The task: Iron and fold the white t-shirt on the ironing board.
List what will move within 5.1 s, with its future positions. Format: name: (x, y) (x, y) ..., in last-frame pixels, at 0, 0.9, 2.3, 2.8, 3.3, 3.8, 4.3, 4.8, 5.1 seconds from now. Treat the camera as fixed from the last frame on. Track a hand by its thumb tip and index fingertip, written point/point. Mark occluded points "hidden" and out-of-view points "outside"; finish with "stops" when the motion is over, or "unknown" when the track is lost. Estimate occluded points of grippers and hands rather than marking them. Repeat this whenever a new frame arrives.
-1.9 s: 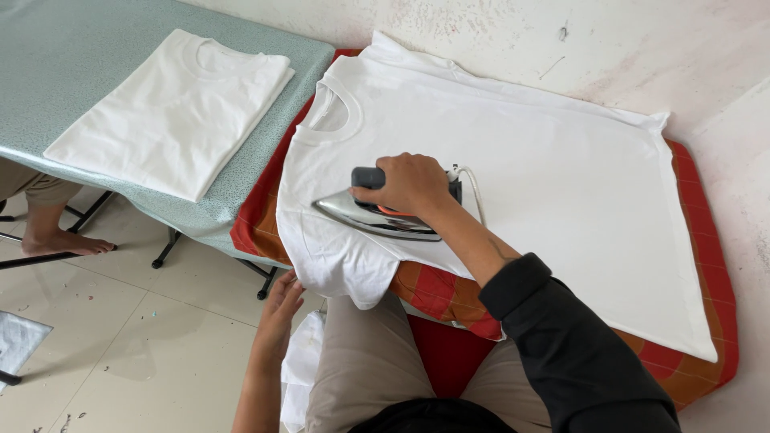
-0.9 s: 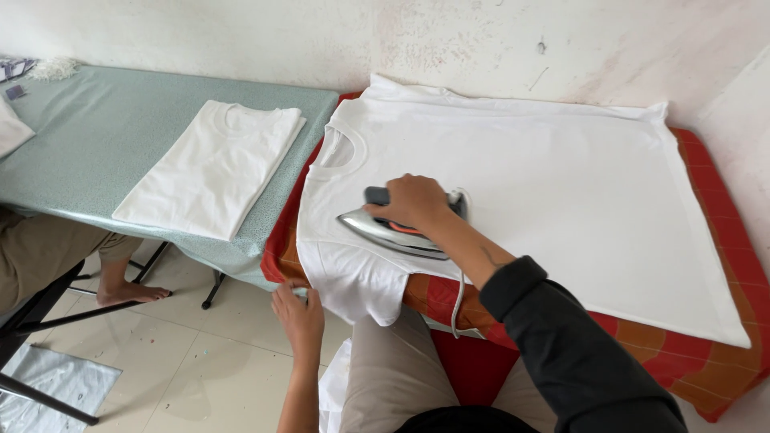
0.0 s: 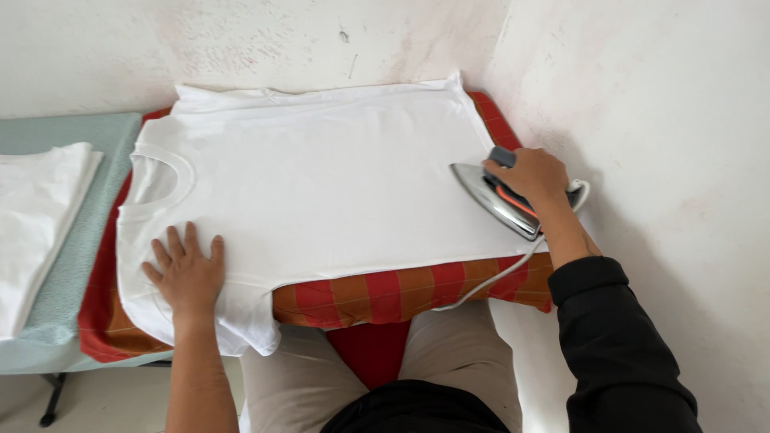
steel iron with grey handle: (511, 195) (389, 241) (467, 232) (430, 204) (313, 249) (452, 187) (444, 234) (395, 224) (357, 235)
left hand: (215, 238)/(187, 227) (200, 247)/(173, 238) (182, 253)/(160, 248) (176, 253)/(155, 246) (170, 258)/(150, 249) stops
right hand: (482, 168)/(509, 176) (351, 241)/(377, 222) (429, 226)/(460, 216) (387, 196)/(419, 193) (258, 251)/(292, 229) (413, 160)/(445, 162) (402, 232)/(426, 216) (352, 220)/(380, 210) (311, 233)/(343, 219)

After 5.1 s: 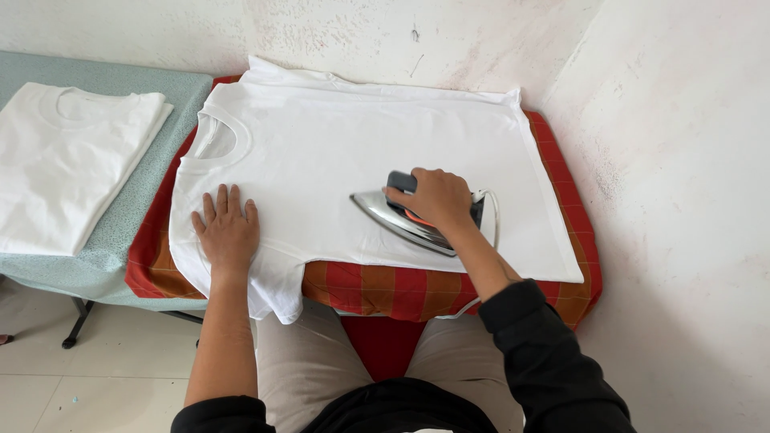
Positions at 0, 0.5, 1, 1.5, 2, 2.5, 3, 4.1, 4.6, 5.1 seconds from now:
steel iron with grey handle: (413, 218) (380, 220) (525, 178) (586, 153) (601, 167) (657, 188) stops
white t-shirt: (355, 174) (355, 174) (355, 174) (355, 174) (355, 174) (370, 171) (395, 172) (407, 195) (379, 263) (384, 246)
left hand: (247, 202)/(233, 190) (245, 204)/(232, 190) (240, 201)/(226, 186) (234, 198)/(220, 182) (234, 198)/(220, 181) (195, 210)/(164, 202) (213, 216)/(197, 232) (112, 212)/(115, 217) (144, 385)/(136, 400) (211, 195)/(186, 182)
right hand: (386, 199)/(414, 194) (356, 197)/(383, 192) (528, 154)/(543, 159) (577, 160)/(593, 175) (613, 179)/(620, 187) (615, 222)/(650, 225) (535, 239)/(562, 249) (638, 251)/(624, 242) (603, 357)/(608, 361) (494, 209)/(509, 193)

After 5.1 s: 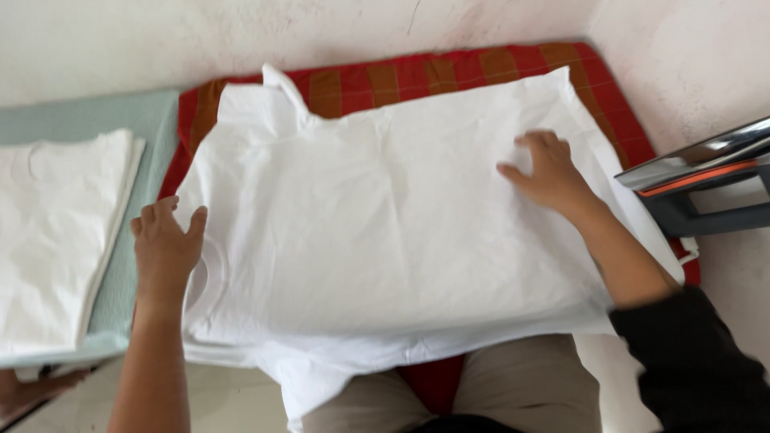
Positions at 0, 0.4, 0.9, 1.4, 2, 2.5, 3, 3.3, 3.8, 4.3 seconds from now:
steel iron with grey handle: (704, 183) (704, 183) (704, 183) (704, 183) outside outside (505, 221) (467, 212) (581, 105) (587, 107)
white t-shirt: (391, 229) (395, 244) (398, 261) (408, 239) (415, 227) (379, 222) (379, 222) (379, 222) (379, 222) (428, 235)
left hand: (200, 213)/(175, 204) (212, 156)/(195, 172) (199, 159)/(194, 168) (207, 190)/(184, 208) (194, 196)/(171, 201) (285, 182)/(264, 166) (282, 178)/(261, 162) (277, 181)/(260, 165) (257, 169)/(239, 153) (215, 169)/(210, 176)
right hand: (508, 167)/(525, 143) (559, 86)/(577, 96) (589, 91)/(589, 99) (569, 108)/(597, 68) outside (751, 86)/outside (488, 211)/(505, 179) (439, 214)/(462, 183) (540, 94)/(582, 87) (554, 89)/(600, 94)

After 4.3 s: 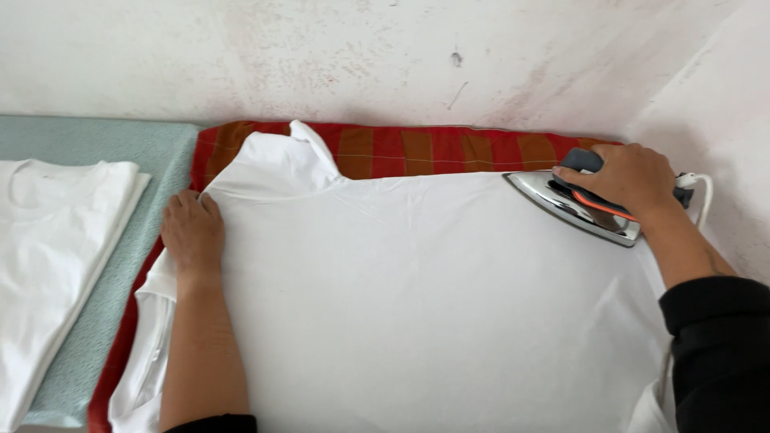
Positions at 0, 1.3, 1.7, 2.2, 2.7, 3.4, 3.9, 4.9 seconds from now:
steel iron with grey handle: (586, 201) (382, 216) (315, 209) (267, 189) (267, 206) (259, 230) (306, 222) (301, 287)
white t-shirt: (415, 313) (374, 332) (310, 325) (259, 305) (281, 303) (285, 320) (348, 335) (348, 335)
left hand: (202, 196)/(195, 200) (202, 222)/(186, 227) (182, 230)/(172, 223) (184, 224)/(175, 217) (186, 224)/(178, 221) (181, 222)/(171, 217) (208, 239)/(187, 223) (219, 258)/(204, 237)
right hand: (553, 172)/(596, 182) (350, 200)/(381, 188) (282, 189)/(318, 178) (228, 168)/(264, 167) (230, 190)/(271, 184) (208, 214)/(248, 208) (258, 201)/(291, 193) (262, 255)/(295, 240)

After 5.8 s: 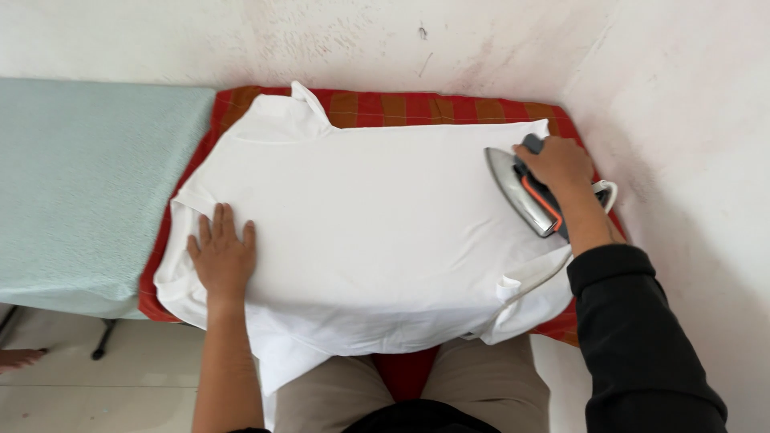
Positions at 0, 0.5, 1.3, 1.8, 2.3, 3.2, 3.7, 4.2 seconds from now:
steel iron with grey handle: (535, 192) (407, 326) (528, 245) (354, 303) (494, 247) (697, 242) (719, 223) (704, 228)
left hand: (248, 222)/(225, 208) (247, 228)/(226, 213) (247, 224)/(225, 210) (248, 225)/(226, 210) (243, 225)/(220, 208) (241, 314)/(200, 323) (239, 322)/(235, 328) unknown
right hand: (513, 149)/(542, 156) (371, 294)/(399, 267) (504, 195)/(534, 193) (330, 279)/(360, 257) (467, 190)/(497, 200) (666, 208)/(683, 226) (684, 201)/(694, 214) (692, 225)/(688, 224)

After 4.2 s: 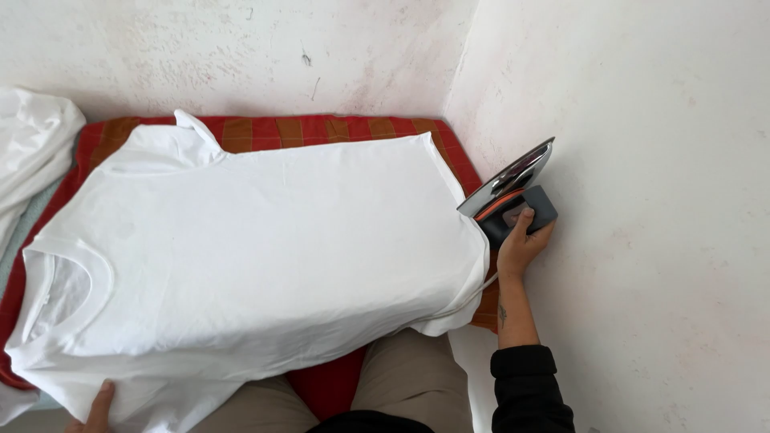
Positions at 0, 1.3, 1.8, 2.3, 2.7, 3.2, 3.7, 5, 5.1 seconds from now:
steel iron with grey handle: (511, 202) (535, 179) stops
white t-shirt: hidden (304, 248) (314, 277) (318, 167) (304, 181) (301, 189) (303, 228) (307, 222) (308, 222)
right hand: (534, 207)/(534, 206) (541, 211)/(529, 196) (709, 28)/(638, 18) (476, 89)/(469, 92) (449, 221)/(477, 213) (460, 216)/(465, 229) (533, 205)/(526, 193) (508, 268)/(505, 264) (506, 277)/(505, 274)

